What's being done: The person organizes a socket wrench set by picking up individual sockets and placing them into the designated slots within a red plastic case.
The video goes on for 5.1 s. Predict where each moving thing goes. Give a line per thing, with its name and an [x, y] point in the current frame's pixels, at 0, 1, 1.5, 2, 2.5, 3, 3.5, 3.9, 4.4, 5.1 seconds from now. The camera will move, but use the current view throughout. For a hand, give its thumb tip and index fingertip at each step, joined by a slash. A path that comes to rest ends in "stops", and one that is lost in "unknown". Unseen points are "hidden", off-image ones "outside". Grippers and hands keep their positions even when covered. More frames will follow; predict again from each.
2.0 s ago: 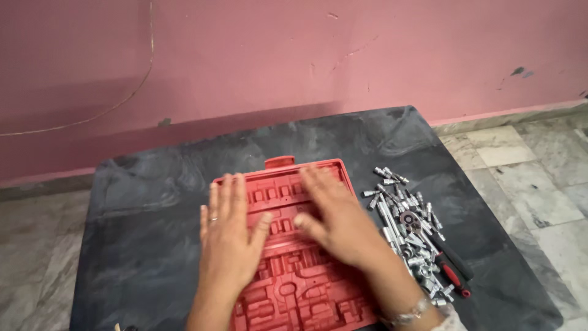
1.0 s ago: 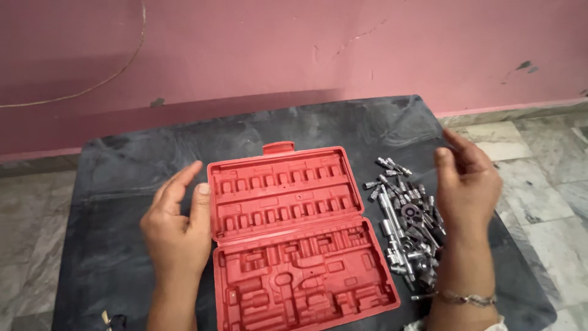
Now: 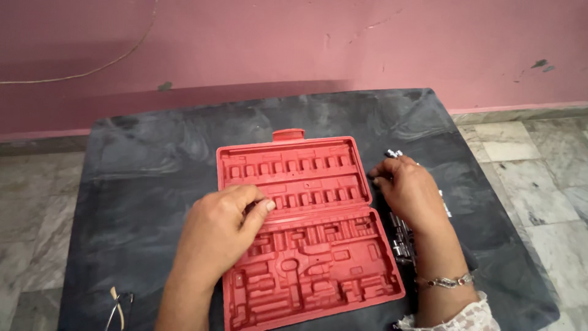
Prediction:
ratchet wrench with red and black handle: [445, 235] [445, 235] [445, 235] [445, 235] [443, 223] [439, 223] [435, 230] [359, 230] [315, 221] [311, 226]
left hand: [269, 204]/[261, 203] [312, 230]/[306, 217] [307, 222]/[305, 212] [362, 256]/[365, 234] [414, 199]/[418, 196] [403, 198]/[416, 192] [404, 207]/[401, 197] [293, 222]/[304, 205] [261, 230]/[269, 205] [267, 231]/[267, 205]
right hand: [379, 181]/[377, 173] [385, 168]/[392, 162] [435, 192]/[441, 183] [439, 223]/[447, 211] [437, 230]/[436, 216] [433, 228]/[435, 215] [428, 246]/[434, 232] [382, 235]/[374, 221] [346, 216]/[335, 209] [339, 226]/[335, 211]

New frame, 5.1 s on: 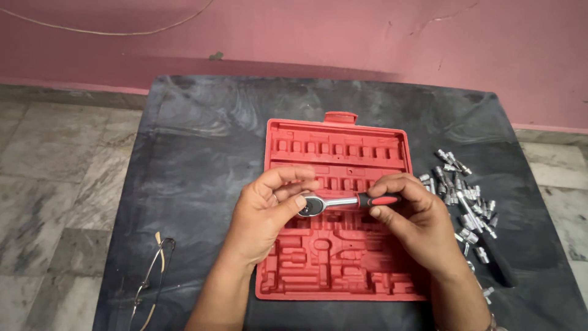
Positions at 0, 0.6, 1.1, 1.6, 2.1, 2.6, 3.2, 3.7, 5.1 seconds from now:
ratchet wrench with red and black handle: [351, 201] [362, 236] [365, 239] [368, 240] [368, 240] [370, 238] [368, 242] [365, 236] [365, 236]
black-handled socket driver: [484, 237] [484, 237] [484, 237] [484, 237] [484, 237] [484, 237] [484, 237] hidden [365, 282]
left hand: [303, 200]/[307, 176] [316, 217]/[324, 207] [313, 238]/[322, 227] [316, 245]/[324, 229] [321, 246]/[328, 224] [327, 231]/[329, 223] [323, 242]/[330, 222] [327, 243]/[329, 214] [324, 221]/[322, 205]
right hand: [374, 210]/[373, 194] [376, 248]/[369, 225] [382, 258]/[380, 226] [386, 257]/[388, 232] [387, 254]/[387, 232] [391, 244]/[388, 229] [378, 259]/[376, 232] [428, 236]/[439, 216] [383, 289]/[374, 267]

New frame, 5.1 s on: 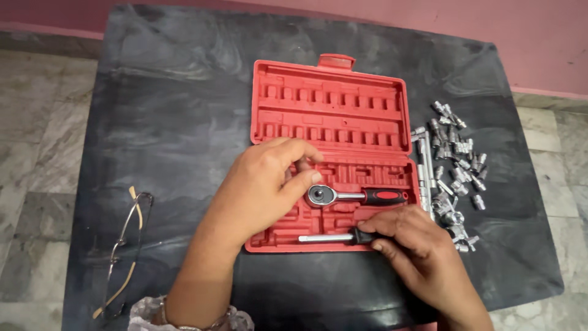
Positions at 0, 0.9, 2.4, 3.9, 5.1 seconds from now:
black-handled socket driver: [356, 238] [365, 220] [373, 214] [350, 227] [356, 206]
left hand: [315, 176]/[314, 160] [315, 178]/[314, 163] [321, 207]/[322, 193] [298, 233]/[299, 221] [293, 205]/[302, 200]
right hand: [373, 245]/[365, 224] [384, 232]/[379, 214] [407, 231]/[407, 207] [391, 232]/[389, 216] [383, 219]/[387, 199]

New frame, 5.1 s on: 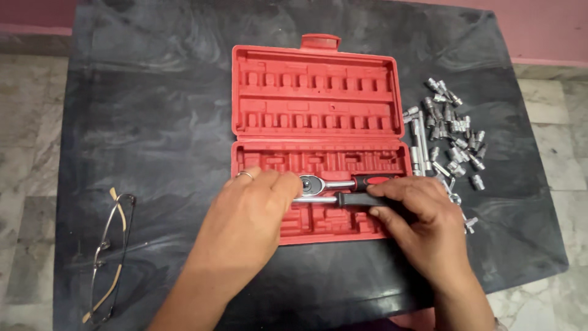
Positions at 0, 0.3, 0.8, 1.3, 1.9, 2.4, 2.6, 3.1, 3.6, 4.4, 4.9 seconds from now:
left hand: [277, 201]/[287, 196] [294, 207]/[294, 200] [298, 209]/[293, 205] [286, 204]/[281, 203] [271, 192]/[276, 186] [281, 195]/[279, 191] [285, 196]/[285, 187] [296, 197]/[305, 177] [305, 179]/[301, 173] [302, 165]/[310, 172] [305, 174]/[299, 175]
right hand: [375, 210]/[379, 189] [383, 208]/[386, 192] [383, 209]/[384, 193] [438, 183]/[432, 181] [397, 209]/[399, 189] [402, 199]/[401, 177] [397, 192]/[392, 166] [385, 188]/[380, 166] [385, 188]/[379, 167] [374, 198]/[376, 180] [376, 191]/[374, 175]

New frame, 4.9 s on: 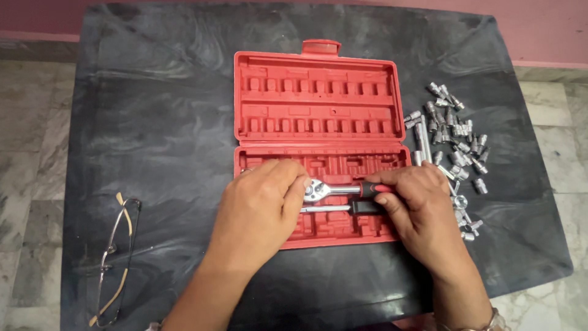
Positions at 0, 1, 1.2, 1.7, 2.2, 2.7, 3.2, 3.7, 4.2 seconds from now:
left hand: [305, 181]/[299, 182] [304, 195]/[311, 172] [316, 206]/[317, 164] [328, 266]/[305, 198] [295, 261]/[273, 211] [289, 255]/[283, 210] [294, 255]/[283, 207] [319, 277]/[307, 226] [312, 269]/[313, 239]
right hand: [376, 196]/[373, 181] [382, 188]/[382, 174] [384, 214]/[398, 168] [366, 238]/[392, 182] [391, 226]/[406, 204] [400, 224]/[401, 202] [388, 226]/[400, 198] [442, 224]/[454, 201] [444, 232]/[450, 222]

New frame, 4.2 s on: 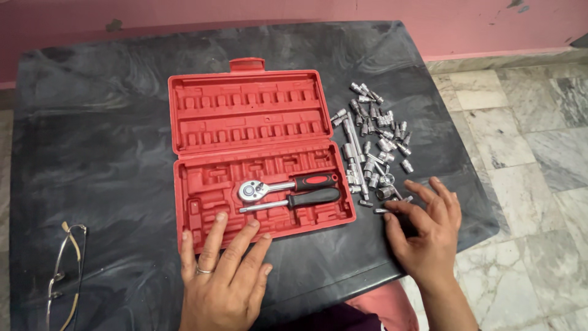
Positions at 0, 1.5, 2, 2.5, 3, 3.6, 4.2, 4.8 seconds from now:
short chrome extension bar: [388, 211] [298, 237] [286, 225] [324, 214] [281, 231] stops
left hand: [270, 267]/[267, 238] [196, 253]/[192, 243] [195, 252]/[191, 241] [201, 249]/[198, 240] [205, 250]/[202, 241] [253, 264]/[250, 238] [274, 268]/[267, 233] [265, 263]/[257, 230]
right hand: [389, 216]/[392, 206] [306, 244]/[302, 230] [294, 236]/[289, 216] [333, 218]/[329, 207] [301, 234]/[282, 226] [350, 215]/[345, 209] [312, 239]/[306, 224] [397, 190]/[396, 185]

